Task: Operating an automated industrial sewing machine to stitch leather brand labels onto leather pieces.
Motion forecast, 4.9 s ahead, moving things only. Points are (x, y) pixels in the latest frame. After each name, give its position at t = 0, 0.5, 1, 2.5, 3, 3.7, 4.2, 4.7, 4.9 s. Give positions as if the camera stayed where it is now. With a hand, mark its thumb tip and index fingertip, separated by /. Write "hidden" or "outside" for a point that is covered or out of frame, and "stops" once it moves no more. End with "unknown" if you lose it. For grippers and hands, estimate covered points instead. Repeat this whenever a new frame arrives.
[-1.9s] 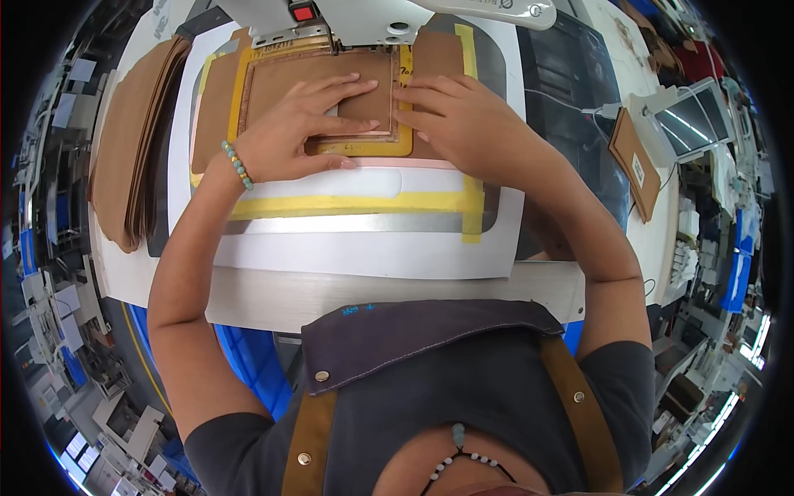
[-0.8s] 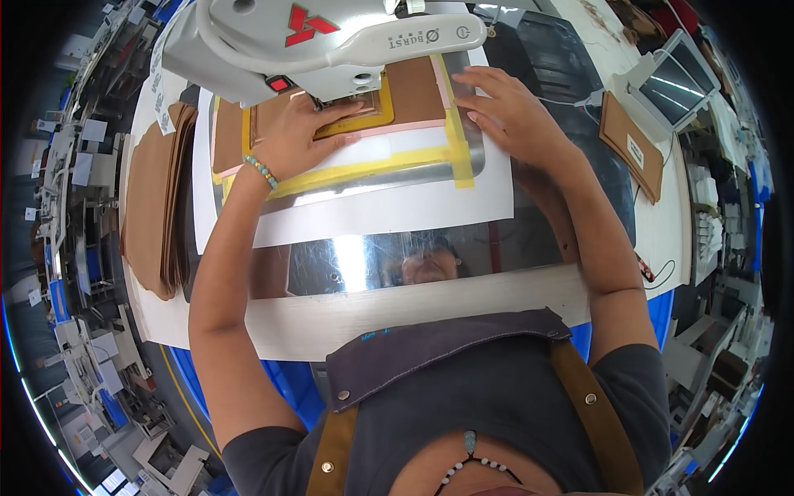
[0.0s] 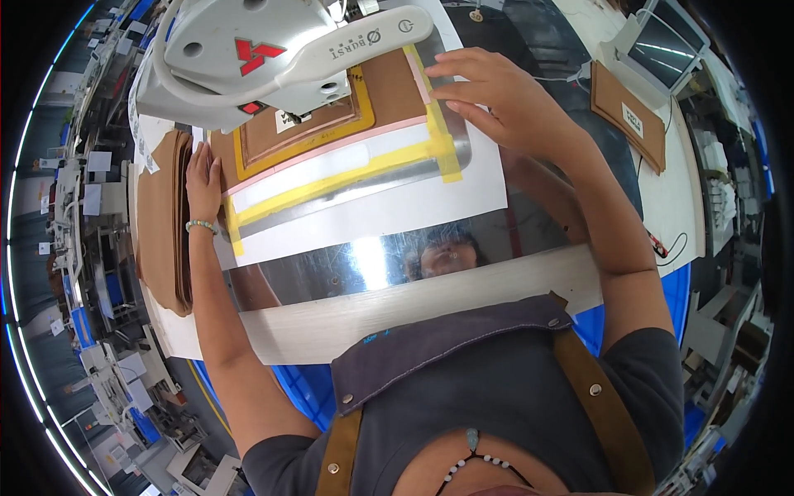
brown panel with labelled pocket: (316, 119) (322, 118) (386, 90) (270, 374) (277, 377) (269, 371) hidden hidden hidden
translucent white backing strip: (310, 175) (310, 175) (377, 149) (473, 123) (474, 124) (408, 93) (362, 77) (354, 81) (350, 84)
left hand: (214, 159)/(206, 142) (235, 142)/(236, 147) (286, 117)/(299, 113) (296, 415)/(287, 410) (293, 422)/(283, 418) (267, 371)/(254, 371) (266, 211)/(262, 181) (362, 163)/(334, 123) (364, 159)/(333, 120)
right hand: (451, 105)/(437, 96) (369, 143)/(366, 139) (403, 133)/(408, 132) (468, 80)/(456, 82) (469, 84)/(459, 87) (476, 59)/(465, 53) (387, 71)/(388, 69) (374, 80)/(371, 81) (368, 85)/(365, 83)

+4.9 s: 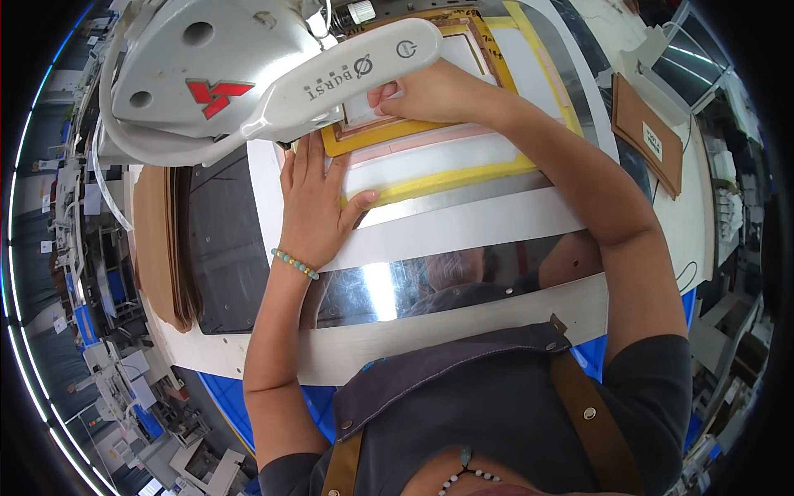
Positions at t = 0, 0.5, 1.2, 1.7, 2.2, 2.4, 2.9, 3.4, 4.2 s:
large plain brown panel: (154, 246) (154, 246) (154, 246) (154, 246) (154, 246) (151, 236) (155, 234) (142, 209) (219, 195)
translucent white backing strip: (362, 107) (424, 102) (415, 102) (392, 104) (414, 96) (428, 97) stops
left hand: (377, 191)/(342, 144) (363, 183)/(334, 145) (361, 180)/(336, 142) (366, 176)/(341, 143) (246, 169)/(226, 155) (178, 201)/(175, 202) (171, 206)/(170, 204) (145, 205)/(149, 204) (267, 213)/(268, 192)
right hand: (382, 108)/(379, 105) (470, 81)/(470, 76) (484, 85)/(482, 88) (441, 85)/(400, 103) (464, 91)/(431, 86) (504, 78)/(477, 71) (507, 58)/(494, 46) (649, 39)/(656, 37) (370, 188)/(342, 178)

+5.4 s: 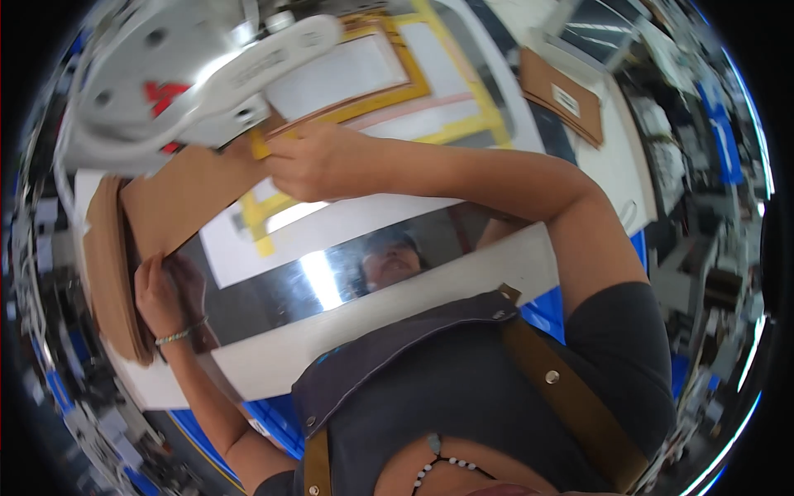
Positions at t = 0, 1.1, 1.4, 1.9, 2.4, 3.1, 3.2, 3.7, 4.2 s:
large plain brown panel: (198, 186) (329, 83) (340, 79) (333, 81) (321, 93) (323, 92) (332, 90) (429, 66) (429, 66)
small brown pocket piece with white label: (563, 98) (563, 98) (563, 98) (563, 98) (563, 98) (563, 98) (563, 98) (555, 96) (475, 6)
left hand: (157, 272)/(156, 254) (223, 189)/(229, 168) (236, 190)/(236, 161) (233, 204)/(227, 170) (236, 197)/(223, 166) (242, 209)/(236, 172) (237, 213)/(233, 175) (232, 209)/(228, 175) (232, 207)/(225, 171)
right hand: (295, 177)/(296, 174) (446, 113)/(438, 105) (457, 121)/(450, 96) (450, 133)/(449, 90) (466, 122)/(460, 81) (463, 127)/(457, 87) (455, 129)/(452, 89) (562, 93)/(566, 84) (483, 2)/outside

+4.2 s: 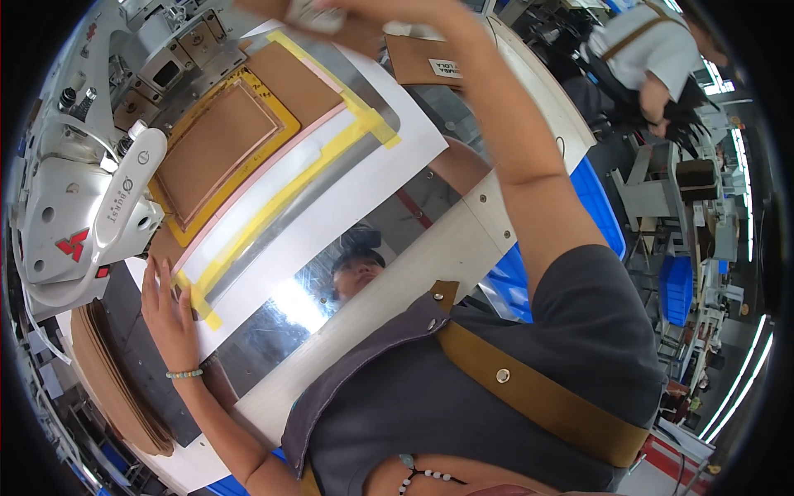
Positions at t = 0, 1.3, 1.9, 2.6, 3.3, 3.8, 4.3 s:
small brown pocket piece with white label: (316, 17) (212, 160) (225, 136) (228, 137) (225, 132) (231, 174) (251, 198)
left hand: (182, 288)/(165, 258) (172, 213)/(173, 185) (173, 207)/(169, 185) (164, 215)/(162, 197) (161, 220)/(160, 205) (153, 243)/(148, 229) (178, 280)/(180, 263)
right hand: (325, 9)/(316, 1) (218, 146)/(204, 152) (211, 192)/(196, 211) (209, 194)/(194, 211) (204, 196)/(192, 209) (199, 187)/(189, 199) (216, 211)/(204, 222)

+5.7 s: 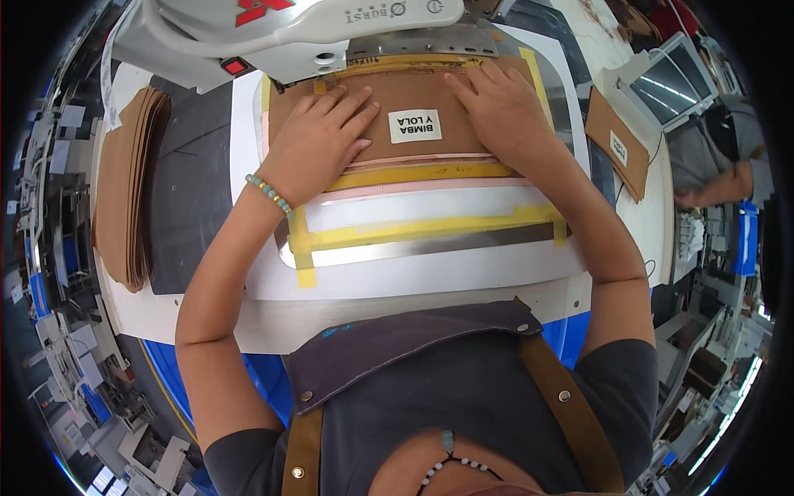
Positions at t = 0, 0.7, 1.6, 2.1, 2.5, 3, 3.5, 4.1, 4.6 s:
small brown pocket piece with white label: (413, 119) (396, 119) (330, 123) (295, 132) (289, 139) (285, 139) (281, 132) (280, 106) (279, 86)
left hand: (358, 140)/(374, 103) (355, 137)/(361, 101) (361, 135)/(367, 108) (339, 129)/(352, 97) (301, 179)/(319, 147) (319, 194)/(336, 156) (324, 187)/(343, 150) (325, 154)/(342, 119) (317, 103)/(335, 85)
right hand: (475, 105)/(451, 76) (461, 106)/(439, 81) (403, 120)/(392, 105) (371, 127)/(367, 111) (423, 123)/(407, 103) (385, 143)/(353, 129) (384, 167)/(355, 149) (430, 95)/(411, 79) (428, 94)/(412, 82)

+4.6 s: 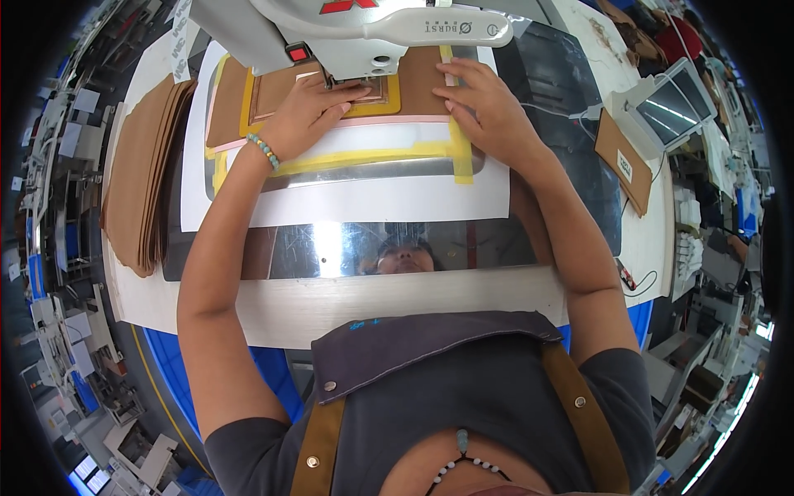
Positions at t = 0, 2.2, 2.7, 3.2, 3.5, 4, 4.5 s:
large plain brown panel: (230, 105) (230, 105) (421, 93) (409, 78) (221, 138) (209, 344) (227, 352)
small brown pocket piece with white label: (316, 84) (441, 68) (441, 68) (423, 62) (217, 155) (219, 359) (230, 365)
translucent white backing strip: (347, 139) (347, 139) (407, 137) (420, 138) (456, 129) (465, 115) (469, 122)
left hand: (348, 106)/(365, 91) (159, 249)/(165, 191) (325, 81)/(311, 68) (306, 80)/(300, 65) (149, 174)/(150, 173) (215, 406)/(217, 404) (217, 380)/(204, 390)
right hand: (455, 106)/(440, 93) (509, 109)/(500, 95) (442, 146)/(437, 130) (439, 139)/(442, 133) (455, 129)/(450, 122) (460, 120)/(456, 116) (460, 121)/(456, 118)

